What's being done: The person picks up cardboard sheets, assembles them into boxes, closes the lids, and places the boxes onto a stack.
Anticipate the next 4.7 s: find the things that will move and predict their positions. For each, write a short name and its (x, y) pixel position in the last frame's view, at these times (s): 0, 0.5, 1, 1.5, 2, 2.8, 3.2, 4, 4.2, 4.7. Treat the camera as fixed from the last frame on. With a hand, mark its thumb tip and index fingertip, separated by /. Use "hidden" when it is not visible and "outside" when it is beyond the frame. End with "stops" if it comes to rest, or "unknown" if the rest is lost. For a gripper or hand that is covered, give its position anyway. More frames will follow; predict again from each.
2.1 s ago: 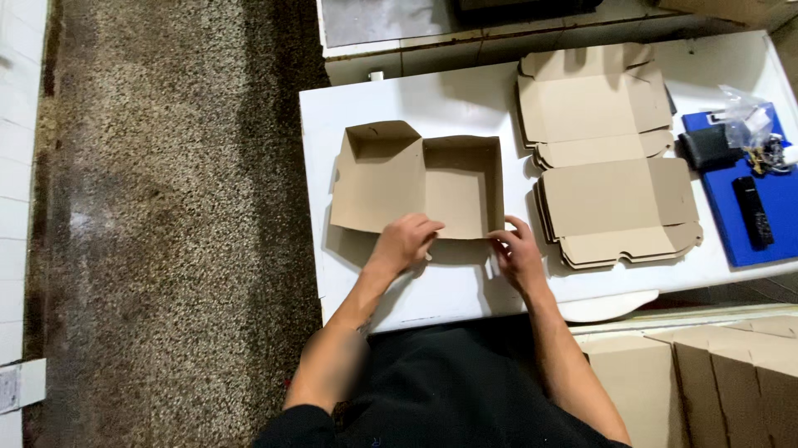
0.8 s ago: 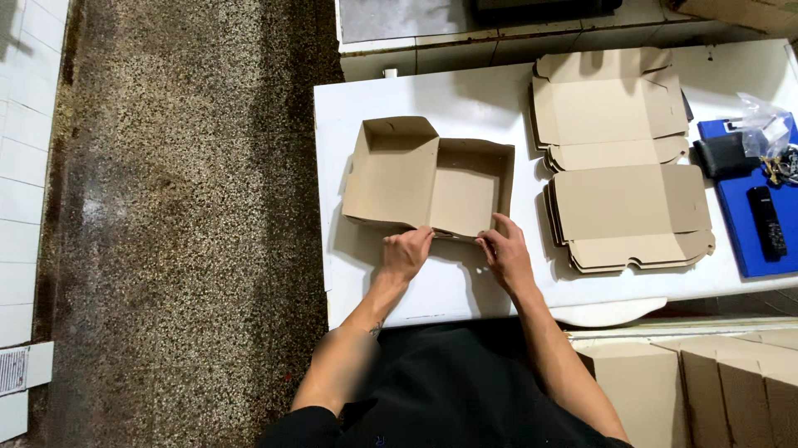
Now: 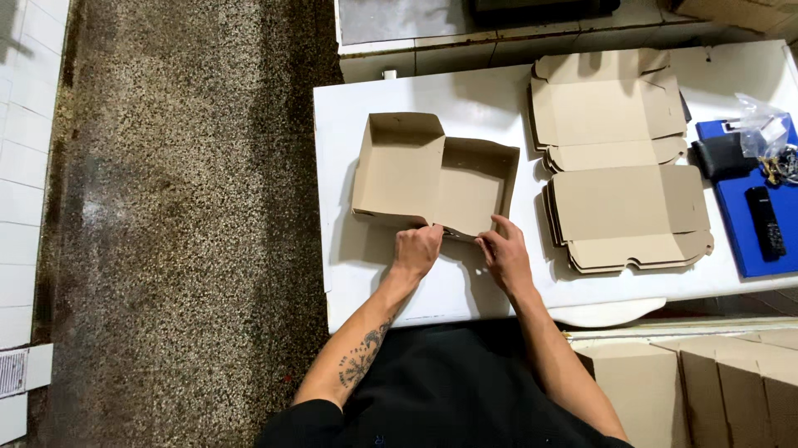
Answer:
brown cardboard box: (436, 180) (437, 179) (427, 174) (436, 183) (456, 216) (455, 214) (450, 230) (451, 235) (458, 239) (555, 277)
left hand: (434, 234)/(433, 244) (434, 232)/(433, 236) (385, 203)/(377, 221) (384, 216)/(375, 175) (386, 220)/(390, 193) (378, 215)/(390, 196) (381, 225)/(402, 206) (424, 269)/(395, 243) (429, 268)/(401, 239) (486, 279)/(492, 231)
right hand: (477, 240)/(479, 239) (478, 240)/(481, 240) (466, 255)/(470, 251) (498, 203)/(529, 179) (511, 208)/(513, 186) (516, 210)/(513, 175) (519, 255)/(496, 222) (501, 253)/(500, 241) (505, 266)/(506, 250) (560, 353)/(602, 324)

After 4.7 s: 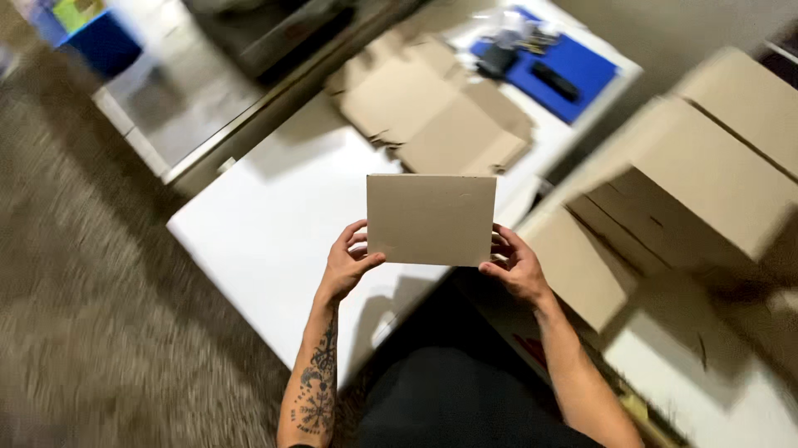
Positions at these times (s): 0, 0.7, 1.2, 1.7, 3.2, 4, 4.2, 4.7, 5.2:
brown cardboard box: (430, 219) (579, 268) (587, 263) (585, 260) (592, 247) stops
brown cardboard sheet folding into a box: (430, 109) (430, 109) (430, 109) (430, 109) (428, 109) (423, 93) (400, 94) (281, 237) (282, 247)
left hand: (387, 258)/(369, 222) (525, 259)/(520, 247) (544, 249)/(539, 237) (538, 244)/(529, 238) (351, 248)/(344, 255) (356, 236)/(344, 254) (350, 242)/(341, 256) (320, 293)/(318, 294) (338, 272)/(338, 263)
right hand: (479, 267)/(491, 225) (609, 343)/(624, 335) (632, 333)/(637, 325) (632, 329)/(639, 323) (409, 175)/(421, 159) (412, 138)/(421, 148) (387, 147)/(394, 152) (345, 247)/(338, 248) (394, 256)/(369, 244)

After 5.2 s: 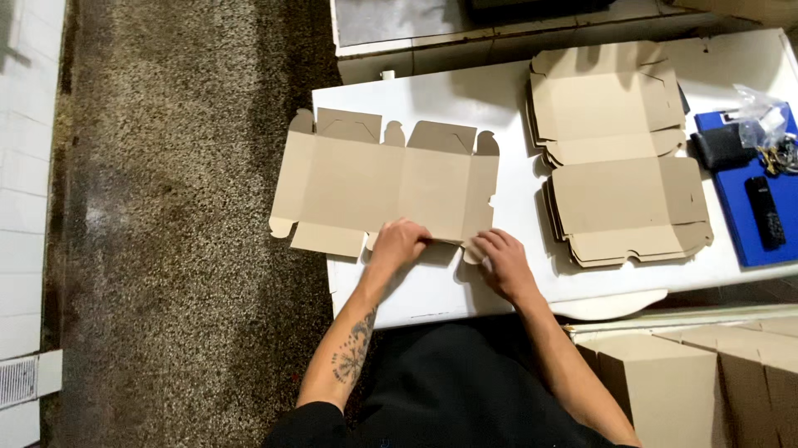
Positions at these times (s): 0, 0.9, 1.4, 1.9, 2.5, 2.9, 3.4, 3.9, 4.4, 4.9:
brown cardboard sheet folding into a box: (389, 184) (375, 186) (385, 210) (394, 213) (391, 199) (397, 192) (398, 189) (392, 188) (398, 171) (416, 174)
left hand: (425, 246)/(430, 237) (426, 239)/(433, 229) (425, 272)/(415, 267) (470, 224)/(493, 204) (453, 228)/(465, 221) (456, 230)/(468, 223) (468, 228)/(472, 221) (422, 214)/(428, 200) (309, 225)/(323, 196) (366, 214)/(373, 212)
right hand: (480, 268)/(468, 242) (451, 237)/(450, 236) (481, 223)/(512, 212) (508, 245)/(510, 250) (483, 252)/(485, 251) (476, 250)/(477, 245) (481, 249)/(481, 249) (482, 252)/(489, 243) (539, 202)/(550, 192) (436, 266)/(435, 247)

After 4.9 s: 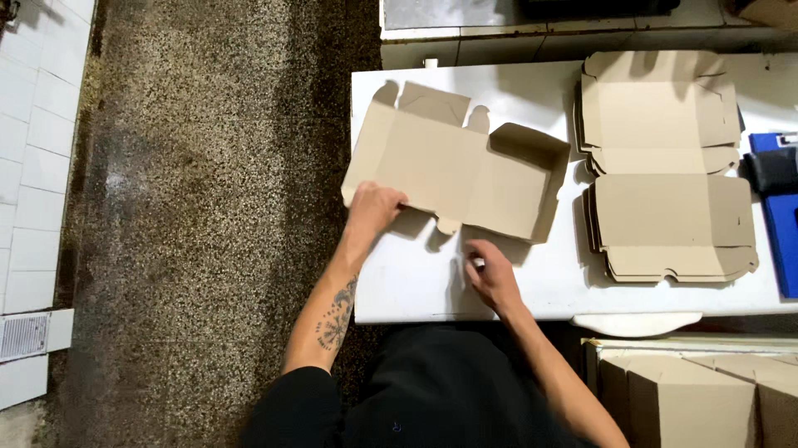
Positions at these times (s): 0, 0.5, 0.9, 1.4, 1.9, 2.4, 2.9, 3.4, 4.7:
brown cardboard sheet folding into a box: (456, 167) (458, 170) (459, 166) (456, 164) (458, 170) (471, 171) (474, 172) (475, 173) (459, 173)
left hand: (397, 203)/(404, 202) (410, 227)/(415, 221) (434, 228)/(436, 223) (434, 229)/(439, 218) (378, 253)/(387, 234) (411, 238)/(410, 238) (396, 238)/(398, 235) (405, 238)/(408, 236) (393, 247)/(412, 234)
right hand: (467, 264)/(468, 244) (472, 227)/(467, 222) (468, 218)/(466, 216) (465, 218)/(462, 212) (446, 234)/(439, 226) (443, 228)/(442, 227) (447, 224)/(448, 225) (445, 229)/(445, 228) (482, 255)/(475, 229)

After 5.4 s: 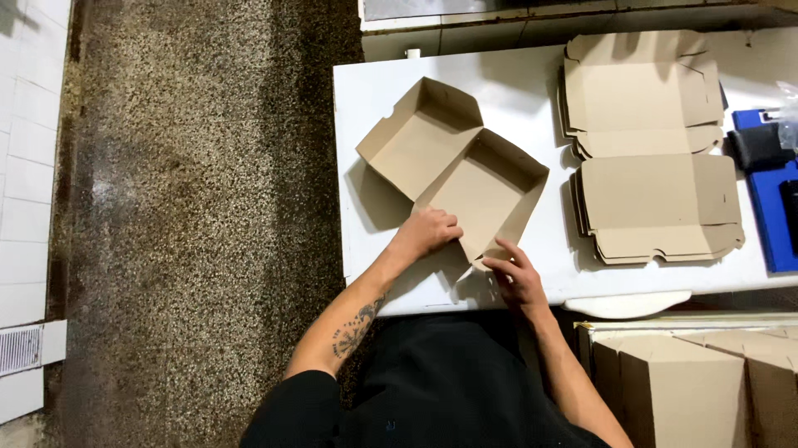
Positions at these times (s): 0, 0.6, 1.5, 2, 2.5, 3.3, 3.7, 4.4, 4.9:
brown cardboard sheet folding into a box: (454, 169) (452, 171) (450, 171) (450, 166) (455, 167) (458, 169) (484, 183) (500, 205) (486, 218)
left hand: (457, 229)/(450, 234) (475, 235)/(482, 228) (458, 225)/(462, 217) (438, 224)/(433, 225) (457, 224)/(454, 226) (401, 193)/(390, 211) (427, 213)/(414, 172) (424, 219)/(434, 190) (417, 221)/(432, 213)
right hand: (495, 266)/(484, 261) (514, 239)/(515, 241) (516, 239)/(525, 230) (476, 232)/(472, 228) (479, 231)/(470, 225) (515, 227)/(528, 213) (503, 232)/(518, 230) (567, 194)/(565, 184) (534, 252)/(546, 222)

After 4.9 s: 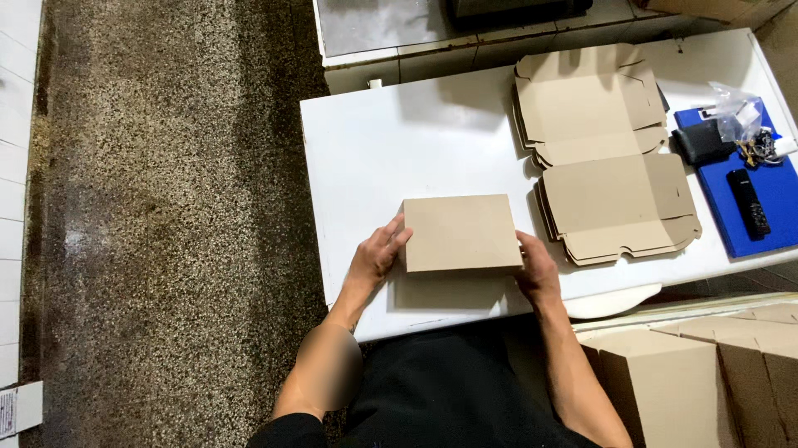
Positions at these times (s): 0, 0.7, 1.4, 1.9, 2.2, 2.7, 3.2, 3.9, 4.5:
brown cardboard sheet folding into a box: (460, 233) (462, 233) (484, 232) (447, 152) (457, 140) (505, 178) (679, 392) outside (725, 447)
left hand: (394, 242)/(407, 233) (435, 264)/(407, 231) (448, 268)/(428, 239) (415, 181)/(402, 176) (423, 166)/(409, 162) (453, 206)/(452, 196) (614, 327)/(621, 310) (707, 407)/(688, 387) (674, 372)/(656, 353)
right hand: (510, 260)/(517, 231) (508, 252)/(519, 241) (536, 265)/(547, 252) (518, 278)/(519, 265) (515, 282)/(512, 276) (517, 292)/(516, 279) outside outside outside

